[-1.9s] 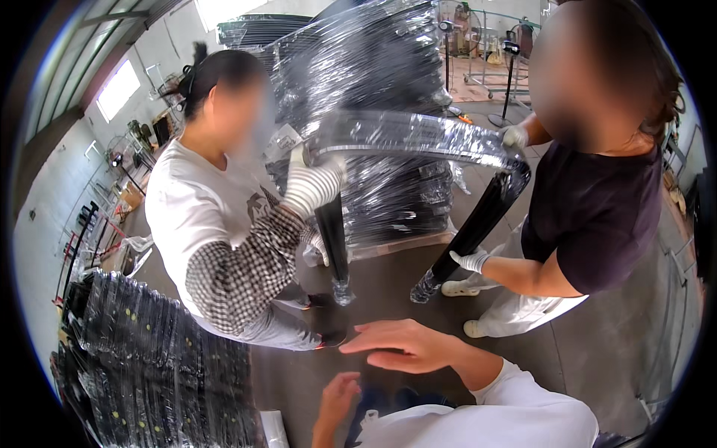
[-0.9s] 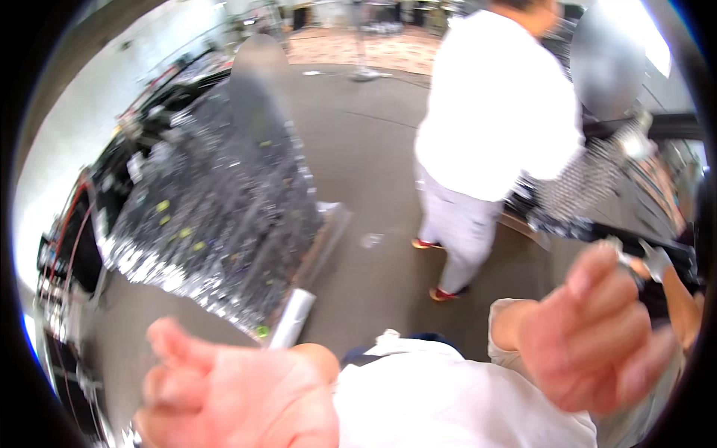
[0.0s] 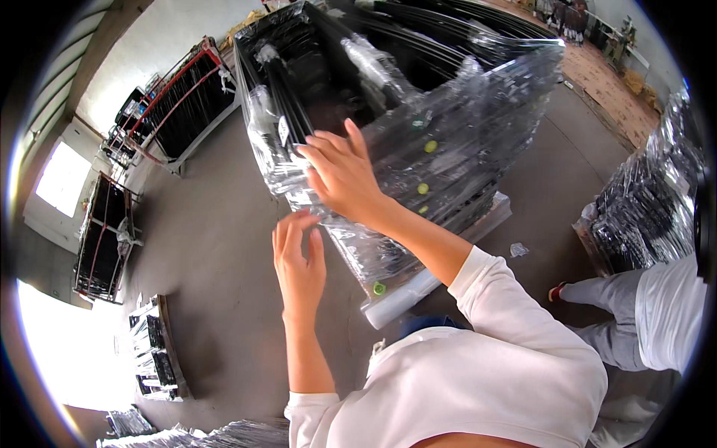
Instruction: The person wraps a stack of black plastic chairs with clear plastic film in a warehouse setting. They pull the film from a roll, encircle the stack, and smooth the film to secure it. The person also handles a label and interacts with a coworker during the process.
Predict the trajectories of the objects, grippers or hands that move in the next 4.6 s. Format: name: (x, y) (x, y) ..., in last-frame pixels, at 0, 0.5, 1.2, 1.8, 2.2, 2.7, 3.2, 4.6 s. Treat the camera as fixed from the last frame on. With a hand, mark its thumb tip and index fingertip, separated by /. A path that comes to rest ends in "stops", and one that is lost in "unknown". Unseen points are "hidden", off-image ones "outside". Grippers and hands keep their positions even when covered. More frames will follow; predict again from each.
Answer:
left hand: (313, 232)/(316, 221) (258, 125)/(258, 109) (279, 114)/(290, 98) (261, 118)/(284, 103) (262, 118)/(284, 104) (259, 118)/(275, 101) (316, 122)/(310, 103) (279, 128)/(291, 116)
right hand: (311, 171)/(305, 149) (332, 166)/(323, 151) (347, 149)/(356, 153) (341, 150)/(351, 156) (343, 147)/(351, 152) (344, 140)/(353, 141) (347, 146)/(382, 137) (261, 133)/(268, 112)

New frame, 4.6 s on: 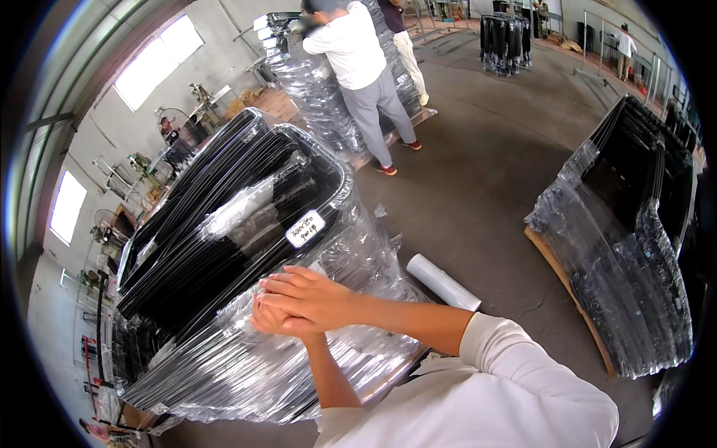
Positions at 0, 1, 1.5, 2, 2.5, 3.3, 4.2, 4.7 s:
left hand: (284, 297)/(271, 288) (289, 285)/(270, 280) stops

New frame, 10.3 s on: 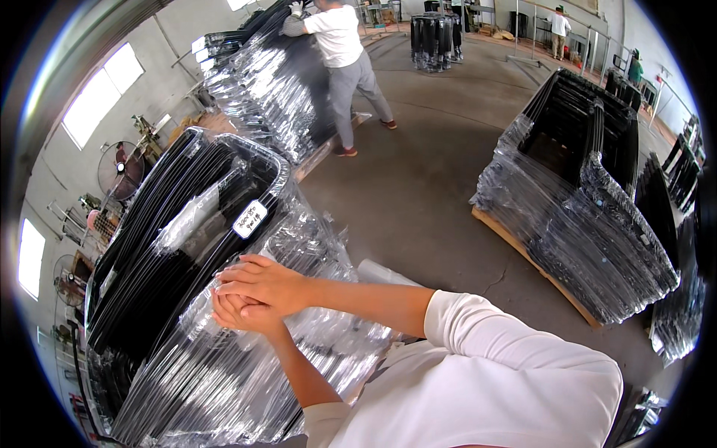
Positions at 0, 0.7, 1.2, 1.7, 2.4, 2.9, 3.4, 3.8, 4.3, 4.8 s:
clear plastic wrapping film: (272, 103) (272, 103) (272, 103) (272, 103) (272, 103) (272, 103) (266, 59) (261, 58) (256, 60) (255, 63)
left hand: (241, 281)/(226, 278) (247, 282)/(229, 277) (249, 300)/(235, 296) (390, 144)/(386, 137) (317, 31)/(301, 26) (261, 60)/(261, 57) (243, 54)/(242, 51) (245, 55)/(242, 54) stops
right hand: (245, 313)/(222, 291) (246, 314)/(223, 290) (255, 318)/(231, 297) (433, 45)/(419, 42) (344, 22)/(346, 22) (276, 49)/(276, 47) (257, 47)/(253, 45) (256, 46)/(255, 45) (257, 43)/(259, 42) (257, 46)/(261, 43)

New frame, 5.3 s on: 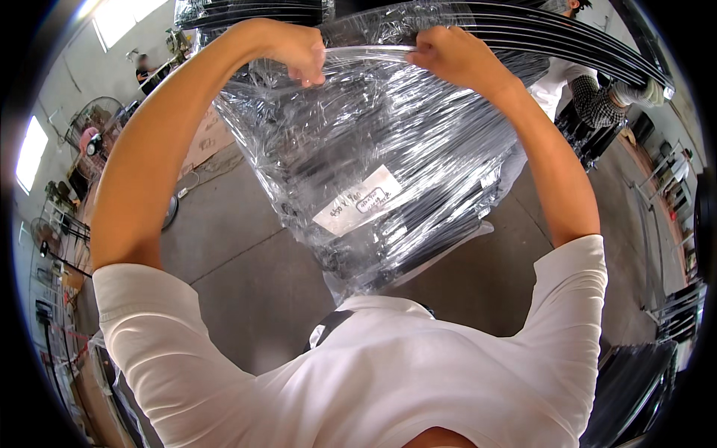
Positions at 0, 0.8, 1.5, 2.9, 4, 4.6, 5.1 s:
clear plastic wrapping film: (370, 151) (388, 157) (394, 156) (387, 148) (383, 146) (383, 151) (382, 155)
left hand: (314, 83)/(302, 80) (303, 99)/(293, 98) (314, 96)/(303, 96) (317, 95)/(303, 93) stops
right hand: (408, 58)/(425, 52) (394, 82)/(407, 67) (402, 99)/(405, 75) (396, 94)/(407, 78) (401, 90)/(412, 75) (410, 93)/(418, 77) (416, 89)/(422, 78)

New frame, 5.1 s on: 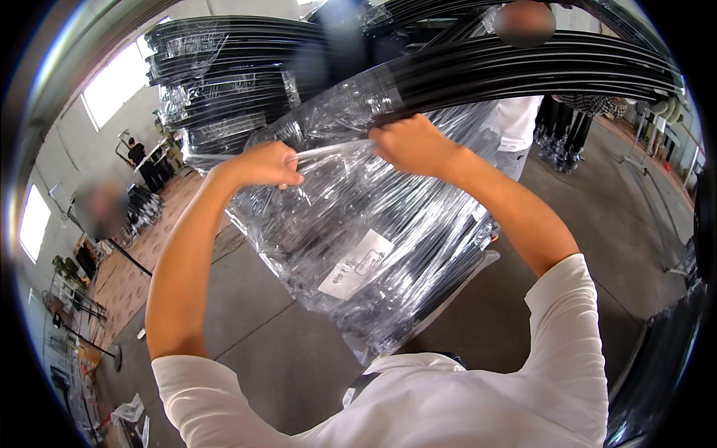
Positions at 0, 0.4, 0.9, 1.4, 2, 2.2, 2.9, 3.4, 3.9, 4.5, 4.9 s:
bundle of black U-shaped metal tubes: (470, 69) (470, 69) (550, 60) (541, 34) (537, 36) (531, 42) (529, 43) (524, 40) stops
clear plastic wrapping film: (370, 218) (389, 198) (486, 156) stops
left hand: (301, 180)/(286, 177) (294, 157)/(295, 137) (525, 83)/(536, 20) (488, 51)/(475, 4) (500, 64)/(482, 13) stops
right hand: (382, 154)/(385, 142) (542, 100)/(526, 100) (637, 77)/(620, 49) (601, 41)/(587, 31) (601, 51)/(582, 35) (602, 53)/(581, 35) (605, 57)/(584, 36) (608, 56)/(584, 30) stops

